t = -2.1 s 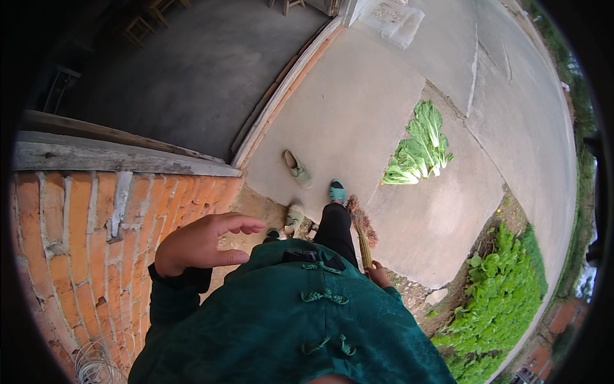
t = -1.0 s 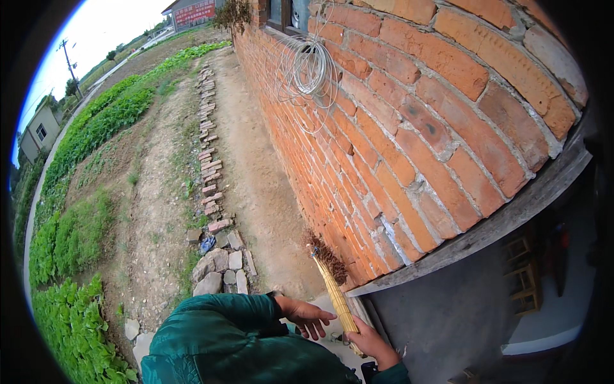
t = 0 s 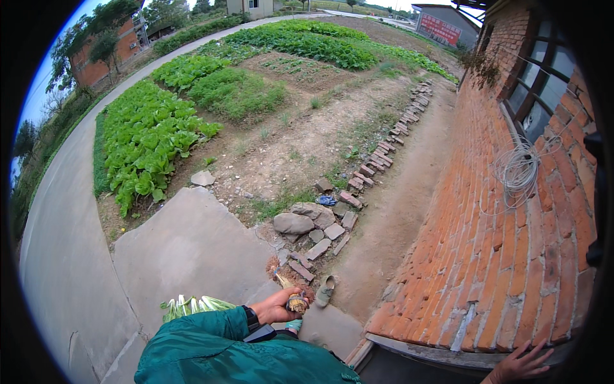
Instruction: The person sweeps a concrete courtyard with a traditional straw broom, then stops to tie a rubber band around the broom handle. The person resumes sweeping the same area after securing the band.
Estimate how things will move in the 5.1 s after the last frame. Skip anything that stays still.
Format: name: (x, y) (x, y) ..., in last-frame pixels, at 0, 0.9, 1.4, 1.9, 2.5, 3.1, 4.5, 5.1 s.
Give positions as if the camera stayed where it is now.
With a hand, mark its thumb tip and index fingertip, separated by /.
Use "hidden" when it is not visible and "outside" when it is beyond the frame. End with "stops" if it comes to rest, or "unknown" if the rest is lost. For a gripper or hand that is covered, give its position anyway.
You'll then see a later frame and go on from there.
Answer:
straw broom: (289, 285) (289, 271) (282, 259) (276, 258) (271, 257) (272, 264) (270, 265) (291, 249)
grey rubber band: (297, 300) (288, 279) (280, 269) (272, 267) (270, 265) (267, 274) (269, 276) (299, 280)
left hand: (298, 289)/(302, 294) (283, 266)/(288, 274) (276, 256)/(281, 264) (267, 254)/(273, 260) (266, 253)/(271, 259) (262, 260)/(269, 267) (264, 263)/(269, 268) (298, 261)/(306, 270)
right hand: (529, 335)/(548, 336) (532, 341)/(547, 341) (532, 342)/(547, 343) (533, 344)/(546, 344) (532, 348)/(545, 348) (530, 350)/(544, 350) (529, 355)/(542, 354) (383, 296)/(386, 281)

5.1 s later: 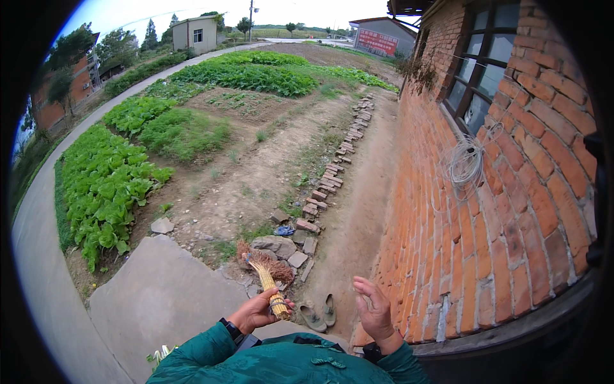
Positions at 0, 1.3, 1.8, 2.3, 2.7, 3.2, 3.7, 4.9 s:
straw broom: (266, 276) (272, 334) (296, 344) (262, 347) (229, 354) (212, 373) outside hidden
left hand: (274, 287)/(284, 293) outside/(263, 380) outside outside outside outside unknown
right hand: (358, 298)/(357, 285) (309, 339)/(306, 345) (315, 343)/(316, 346) (277, 349)/(281, 351) (253, 352)/(255, 352) (227, 364)/(230, 363) outside unknown

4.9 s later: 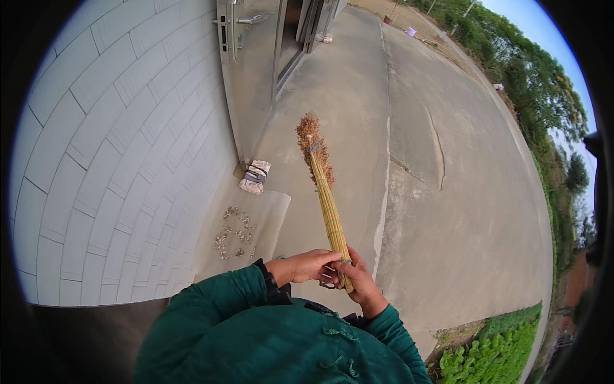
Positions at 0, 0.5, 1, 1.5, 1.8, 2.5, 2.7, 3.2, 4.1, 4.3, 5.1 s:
straw broom: (326, 200) (347, 133) (327, 117) (310, 105) (304, 99) (297, 103) (307, 92) (390, 57) (337, 50) (336, 47) (318, 56)
grey rubber band: (331, 283) (353, 169) (331, 149) (321, 125) (317, 118) (315, 109) (325, 96) (371, 69) (330, 57) (331, 54) hidden
left hand: (336, 258)/(339, 265) (351, 160)/(354, 166) (327, 133)/(331, 137) (316, 113)/(316, 117) (310, 107)/(311, 111) (308, 105)/(309, 106) (320, 93)/(322, 94) (380, 64)/(380, 67) (333, 54)/(332, 56) (333, 50)/(332, 52) (323, 59)/(323, 61)
right hand: (339, 266)/(340, 248) (367, 172)/(357, 166) (383, 158)/(376, 157) (396, 154)/(392, 156) (397, 153)/(394, 155) (414, 153)/(413, 158) (416, 157)/(415, 162) (398, 125)/(396, 129) (385, 111)/(384, 113) (387, 101)/(385, 104) unknown

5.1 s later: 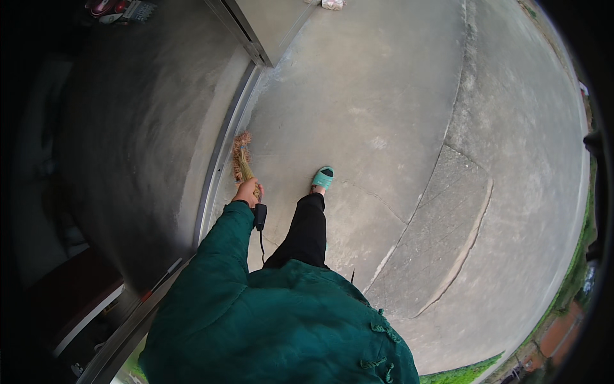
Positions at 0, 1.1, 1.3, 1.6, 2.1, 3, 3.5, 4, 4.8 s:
straw broom: (245, 165) (445, 99) (428, 63) (393, 23) outside outside outside outside hidden
grey rubber band: hidden (381, 120) (365, 90) (358, 66) (367, 7) outside outside outside outside
left hand: (255, 178)/(256, 181) (412, 111)/(412, 115) (392, 77)/(391, 81) (365, 42)/(367, 50) outside outside outside outside unknown

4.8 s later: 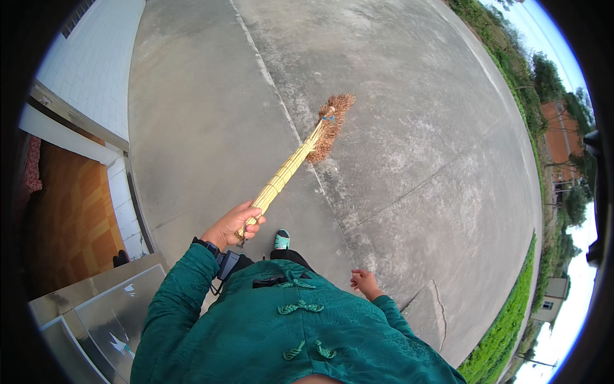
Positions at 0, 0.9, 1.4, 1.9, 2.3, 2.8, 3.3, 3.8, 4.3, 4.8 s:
straw broom: (296, 163) (201, 214) (161, 241) (271, 92) (281, 40) (197, 61) (153, 73) (168, 22) (154, 17) (152, 17)
grey rubber band: (242, 236) (214, 267) (187, 255) (242, 144) (220, 121) (169, 114) (154, 107) (154, 48) (148, 31) (148, 28)
left hand: (260, 209)/(265, 206) (209, 245)/(209, 248) (176, 245)/(178, 248) (251, 125)/(259, 124) (239, 90)/(262, 77) (183, 90)/(185, 93) (153, 91)/(154, 94) (159, 36)/(160, 40) (148, 26)/(148, 29) (146, 24)/(147, 26)
right hand: (353, 276)/(351, 273) (361, 240)/(358, 237) (354, 218)/(352, 217) (353, 266)/(353, 264) (320, 231)/(320, 229) (310, 136)/(309, 137) (274, 86)/(275, 89) (243, 14)/(242, 17) unknown

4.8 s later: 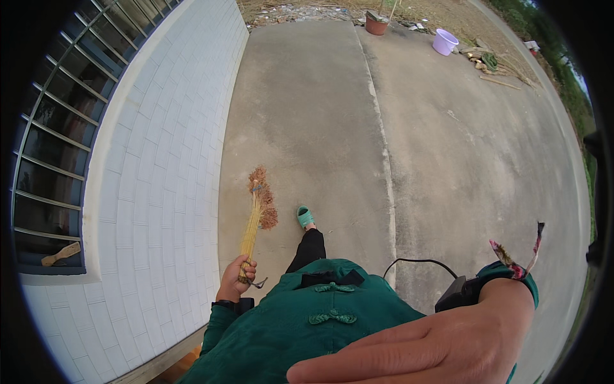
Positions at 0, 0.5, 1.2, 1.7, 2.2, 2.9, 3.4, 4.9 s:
straw broom: (254, 223) (269, 133) (260, 93) (264, 66) (300, 6) (356, 8) outside outside
grey rubber band: (252, 281) (251, 187) (256, 131) (258, 93) (281, 23) outside outside outside
left hand: (245, 255)/(248, 258) (254, 163)/(255, 167) (252, 114)/(254, 117) (256, 80)/(259, 83) (289, 14)/(293, 19) outside outside outside
right hand: outside (378, 52)/(368, 49) (366, 14)/(356, 13) outside/(321, 2) (292, 11)/(286, 20) (352, 10)/(349, 13) outside outside

